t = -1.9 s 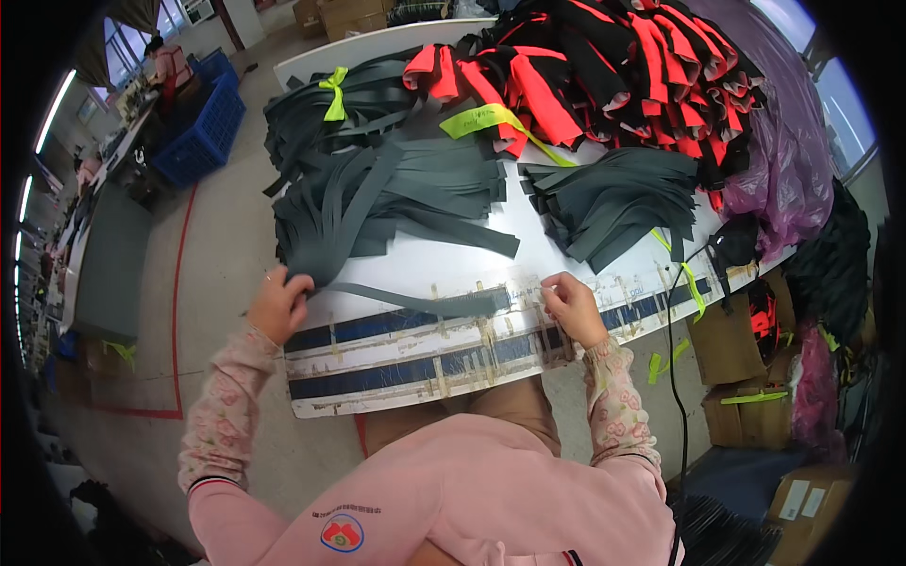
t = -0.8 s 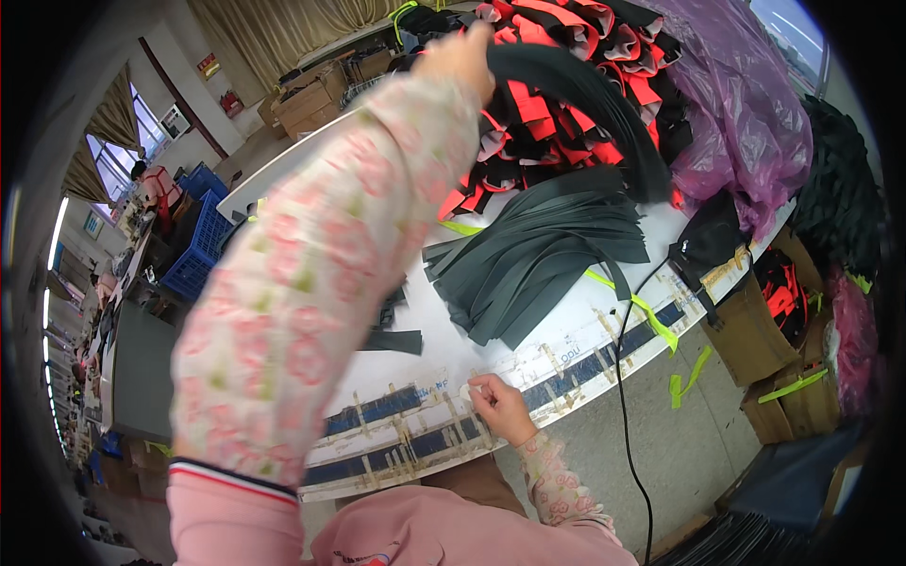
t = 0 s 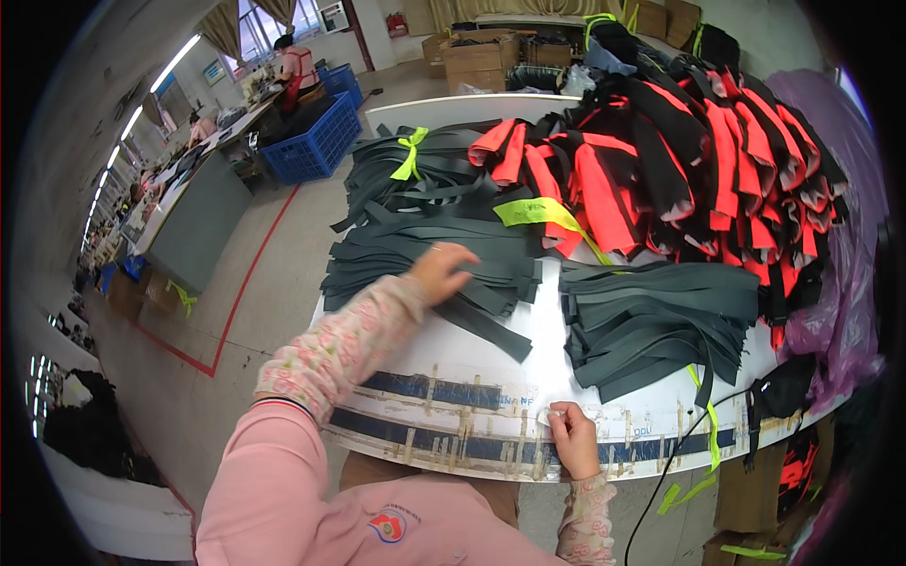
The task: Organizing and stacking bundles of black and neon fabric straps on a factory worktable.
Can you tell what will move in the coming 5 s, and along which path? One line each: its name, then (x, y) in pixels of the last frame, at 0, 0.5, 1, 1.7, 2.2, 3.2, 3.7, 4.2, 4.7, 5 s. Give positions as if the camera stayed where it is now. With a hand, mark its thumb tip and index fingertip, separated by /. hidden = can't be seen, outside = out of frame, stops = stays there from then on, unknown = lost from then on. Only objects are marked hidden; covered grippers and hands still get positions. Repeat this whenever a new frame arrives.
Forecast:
bundle of dark green straps: hidden (424, 274) (422, 275) (421, 284) (405, 345) (405, 362) (398, 371) (383, 372) (405, 375) (407, 360)
left hand: (467, 280)/(475, 262) (401, 283)/(417, 242) (404, 297)/(411, 262) (413, 303)/(423, 289) (410, 354)/(414, 338) (389, 377)/(391, 353) (342, 379)/(341, 361) (329, 382)/(319, 355) (325, 377)/(322, 355) (337, 370)/(333, 347)
right hand: (553, 418)/(554, 412) (461, 301)/(466, 267) (444, 300)/(449, 261) (451, 300)/(448, 293) (455, 356)/(444, 333) (476, 378)/(470, 350) (517, 388)/(521, 359) (499, 396)/(513, 354) (515, 407)/(532, 369) (502, 398)/(509, 367)

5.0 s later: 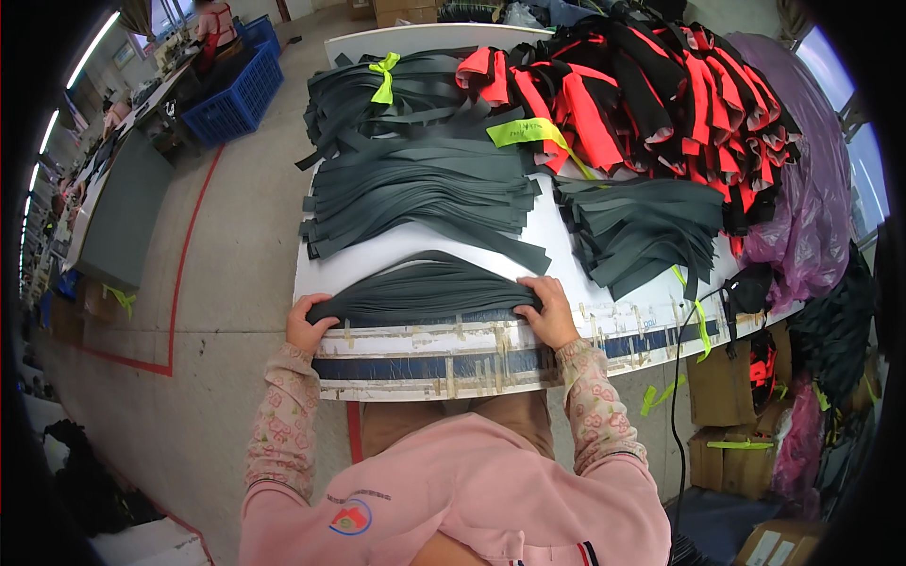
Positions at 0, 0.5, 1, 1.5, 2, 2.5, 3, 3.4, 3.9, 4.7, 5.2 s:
bundle of dark green straps: (425, 290) (433, 305) (434, 307) (436, 302) (436, 301) (442, 300) (443, 299) (419, 302) (403, 298) (349, 314) (323, 357)
left hand: (333, 323)/(324, 298) (342, 329)/(334, 301) (331, 327)/(324, 295) (329, 326)/(325, 302) (327, 324)/(326, 306) (326, 323)/(325, 306) (327, 323)/(326, 306) (333, 324)/(331, 304) (341, 324)/(322, 291) (324, 307)/(335, 224) (340, 368)/(385, 255)
right hand: (520, 314)/(524, 281) (525, 318)/(535, 279) (534, 324)/(543, 279) (517, 322)/(547, 268) (534, 321)/(545, 274) (548, 327)/(552, 318) (545, 323)/(552, 317) (505, 312)/(516, 265) (393, 310)/(392, 281) (360, 282)/(373, 277) (367, 269)/(302, 202)

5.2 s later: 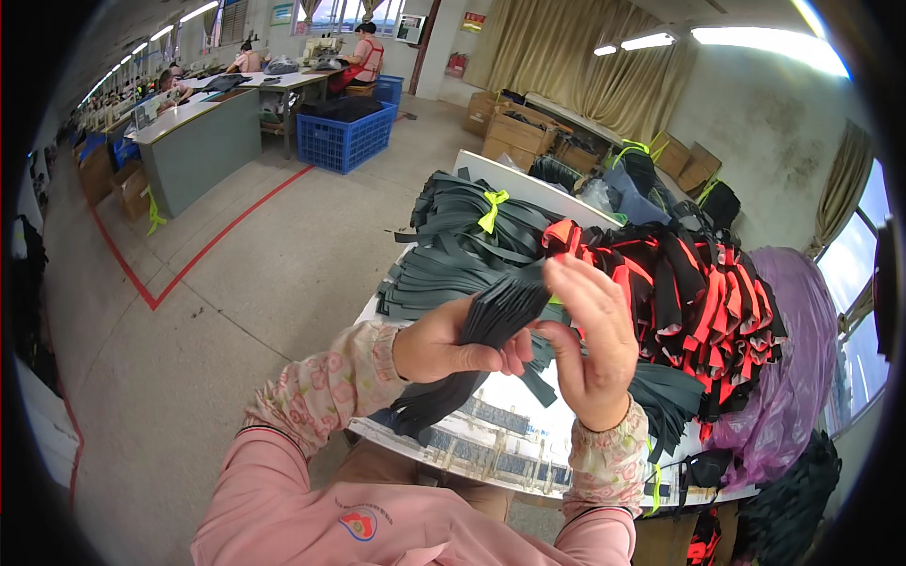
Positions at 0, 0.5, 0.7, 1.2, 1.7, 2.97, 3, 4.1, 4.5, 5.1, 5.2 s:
bundle of dark green straps: (470, 361) (474, 378) (472, 387) (470, 400) (471, 399) (476, 416) (476, 416) (492, 423) (496, 416) (496, 420) (500, 406)
left hand: (497, 365)/(530, 325) (500, 378)/(534, 341) (503, 380)/(539, 345) (514, 393)/(537, 366) (507, 375)/(549, 348) (508, 446)/(543, 410) (508, 446)/(544, 409) (515, 454)/(547, 417) (524, 440)/(559, 407) (531, 444)/(570, 377) (542, 397)/(555, 358)
right hand: (540, 323)/(551, 281) (526, 337)/(534, 298) (526, 343)/(534, 305) (537, 353)/(543, 318) (546, 363)/(567, 339) (539, 411)/(512, 343) (538, 412)/(509, 346) (537, 432)/(508, 354) (579, 443)/(592, 310) (534, 396)/(543, 346) (550, 395)/(549, 302)

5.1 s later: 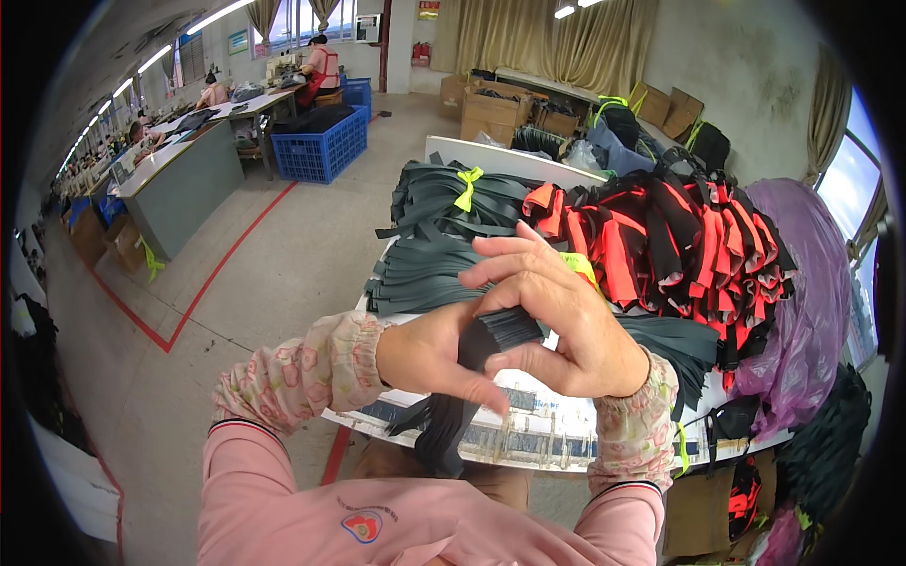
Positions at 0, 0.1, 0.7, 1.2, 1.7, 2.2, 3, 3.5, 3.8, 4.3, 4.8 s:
bundle of dark green straps: (456, 400) (455, 385) (479, 319) (463, 299) (444, 298) (461, 336) (424, 366) (417, 384) (430, 379) (439, 387) (437, 377)
left hand: (498, 423)/(535, 345) (506, 371)/(516, 327) (487, 282)/(477, 196) (474, 243)/(459, 216) (425, 263)/(439, 221) (367, 329)/(378, 308) (319, 376)/(323, 362) (319, 385)/(319, 368) (329, 379)/(330, 362) (332, 373)/(335, 362) (356, 353)/(341, 350)
right hand: (492, 371)/(492, 316) (503, 368)/(486, 268) (457, 320)/(469, 293) (465, 311)/(478, 270) (451, 336)/(448, 313) (469, 356)/(477, 333) (430, 393)/(422, 338) (490, 410)/(493, 389) (533, 406)/(534, 385) (538, 414)/(541, 396) (538, 396)/(541, 394)

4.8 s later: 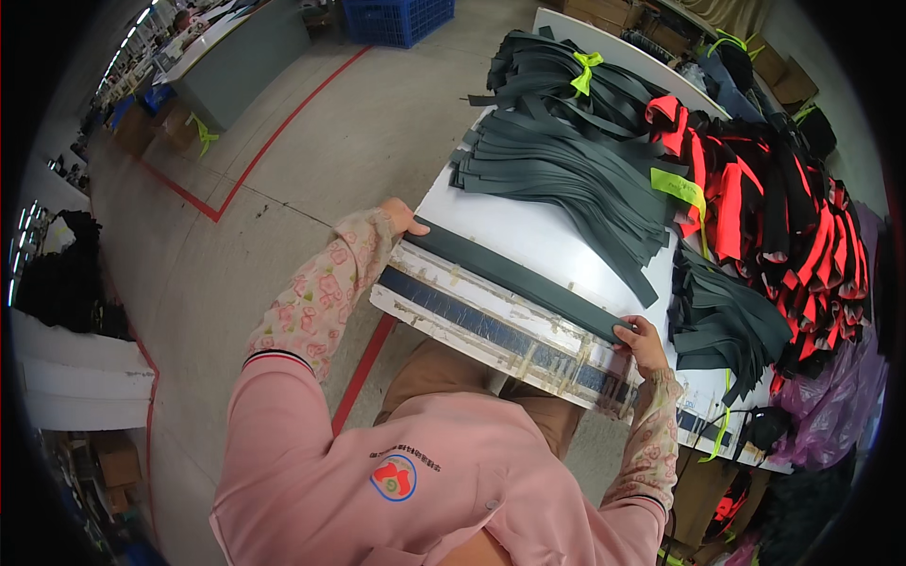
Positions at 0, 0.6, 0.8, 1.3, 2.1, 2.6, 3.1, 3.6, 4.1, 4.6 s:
small white chalk piece: hidden hidden hidden hidden hidden hidden hidden hidden (650, 370) (644, 348)
left hand: (428, 232)/(410, 226) (426, 232)/(411, 222) (425, 232)/(410, 224) (419, 216)/(406, 218) (405, 204)/(413, 219) (399, 201)/(405, 220) (424, 235)/(427, 216) (465, 272)/(475, 262) (455, 260)/(464, 254) (456, 264)/(464, 257)
right hand: (617, 326)/(619, 324) (616, 328)/(618, 324) (615, 326)/(617, 323) (637, 328)/(639, 322) (632, 323)/(615, 319) (634, 322)/(611, 322) (649, 328)/(629, 329) (654, 368)/(665, 357) (645, 375)/(658, 364) (642, 351)/(649, 354)

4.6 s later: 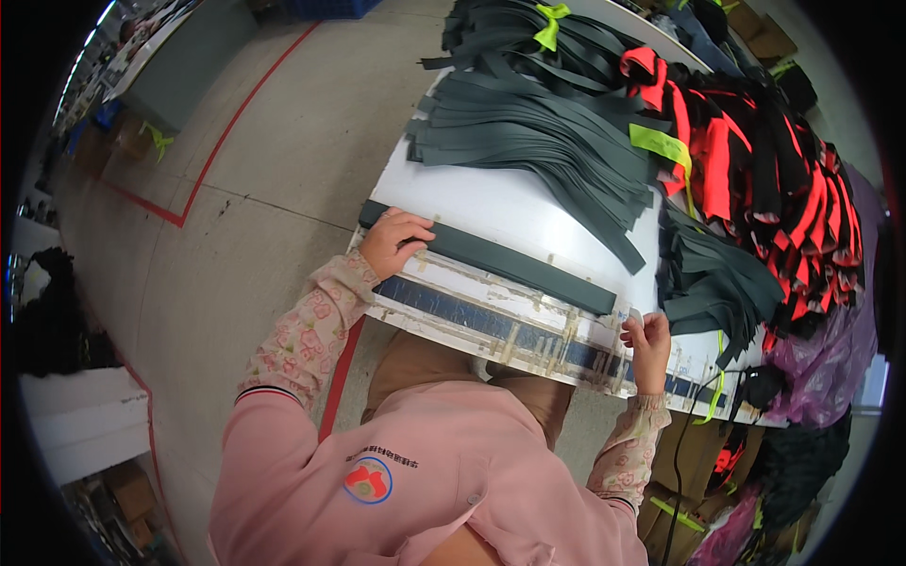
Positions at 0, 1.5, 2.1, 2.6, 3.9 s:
bundle of dark green straps: (488, 256) (481, 253) (489, 257) (488, 256) (507, 264)
small white chalk piece: (633, 317) (551, 263) (558, 286) (536, 291) (450, 242)
right hand: (631, 320)/(639, 323) (553, 264)/(557, 254) (560, 290)/(565, 281) (541, 291)/(542, 282) (450, 245)/(456, 232)

